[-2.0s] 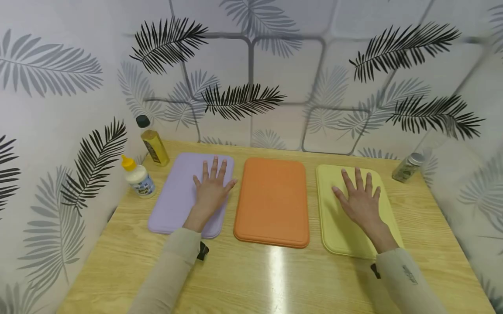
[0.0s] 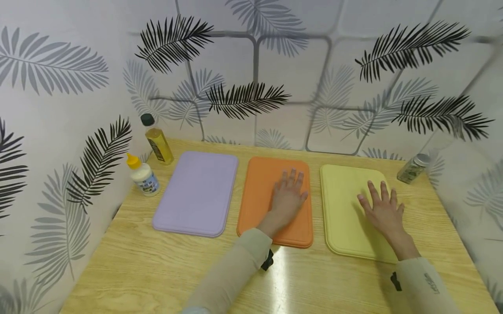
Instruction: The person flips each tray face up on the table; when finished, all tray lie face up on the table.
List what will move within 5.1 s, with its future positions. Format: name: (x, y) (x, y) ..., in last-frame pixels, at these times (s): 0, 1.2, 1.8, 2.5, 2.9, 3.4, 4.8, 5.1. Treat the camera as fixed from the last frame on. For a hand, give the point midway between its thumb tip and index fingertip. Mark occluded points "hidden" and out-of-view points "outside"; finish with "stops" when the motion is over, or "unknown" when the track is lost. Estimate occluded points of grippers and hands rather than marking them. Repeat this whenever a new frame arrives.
left hand: (303, 181) (329, 191) (329, 200) stops
right hand: (358, 186) (368, 192) (367, 195) (366, 195) (367, 195) (371, 194) (387, 195) (388, 191)

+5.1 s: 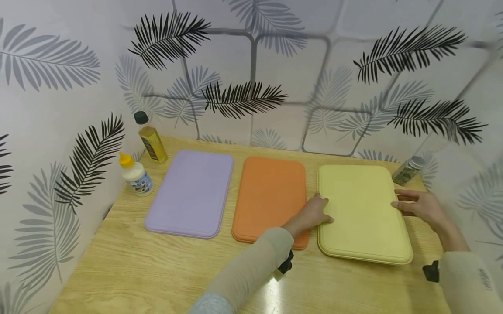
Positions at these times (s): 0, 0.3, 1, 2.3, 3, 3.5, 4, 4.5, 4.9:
yellow plastic tray: (361, 210) (361, 209) (362, 206) (360, 202) (359, 201) (358, 200) (357, 199) (356, 198) (354, 196)
left hand: (326, 205) (327, 204) (326, 203) (324, 201) (326, 212) (327, 216) (328, 217) (328, 219) (330, 220)
right hand: (383, 193) (384, 188) (385, 181) (381, 168) (379, 167) (378, 165) (374, 161) (368, 156) (364, 153)

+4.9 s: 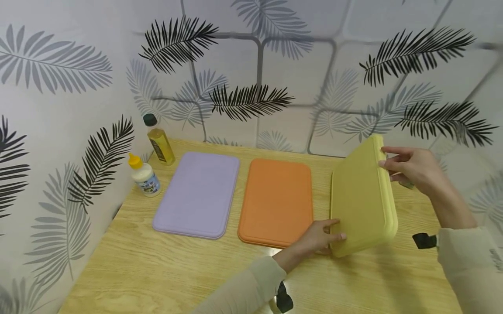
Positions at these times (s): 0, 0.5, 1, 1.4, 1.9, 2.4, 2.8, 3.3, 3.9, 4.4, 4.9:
yellow plastic tray: (361, 198) (358, 196) (354, 195) (352, 194) (351, 194) (352, 197) (352, 199) (352, 201) (351, 204) (347, 205) (346, 205)
left hand: (337, 222) (343, 221) (351, 211) (353, 201) (353, 199) (349, 204) (344, 203) (341, 206) (338, 210) (330, 210) (323, 209)
right hand: (371, 155) (363, 152) (355, 151) (349, 151) (340, 153) (332, 157) (326, 160) (322, 164) (320, 165) (342, 177) (361, 198)

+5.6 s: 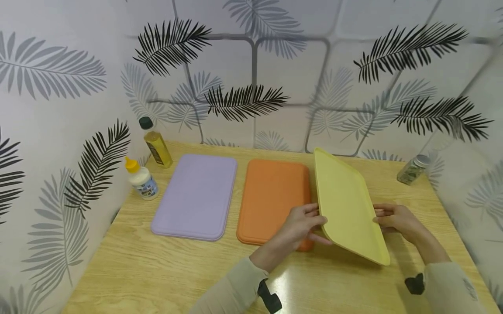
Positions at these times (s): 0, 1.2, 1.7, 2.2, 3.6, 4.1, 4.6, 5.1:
yellow plastic tray: (347, 206) (362, 216) (366, 213) stops
right hand: (364, 208) (386, 213) (390, 207) (390, 206) unknown

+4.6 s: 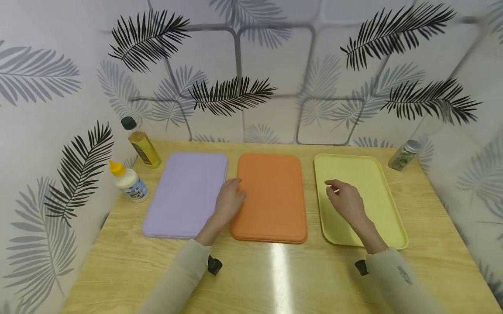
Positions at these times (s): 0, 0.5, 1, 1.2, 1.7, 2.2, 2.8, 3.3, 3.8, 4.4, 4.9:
left hand: (246, 184) (242, 188) (245, 192) (246, 192) (245, 192) (246, 193) (246, 193) (246, 191) (245, 189) (245, 192) (248, 209)
right hand: (322, 184) (295, 186) (291, 188) (291, 188) (290, 189) (289, 190) (292, 185) (298, 177) (296, 170) stops

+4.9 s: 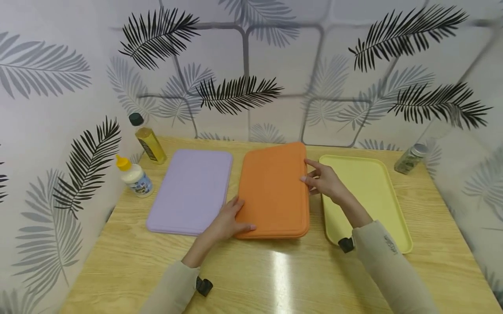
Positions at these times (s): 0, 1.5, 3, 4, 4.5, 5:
orange plastic tray: (273, 192) (275, 187) (271, 181) (267, 180) stops
left hand: (251, 208) (256, 220) (260, 219) (264, 218) (266, 215) (261, 201)
right hand: (300, 168) (296, 157) (280, 144) (267, 144) (262, 143) (259, 142)

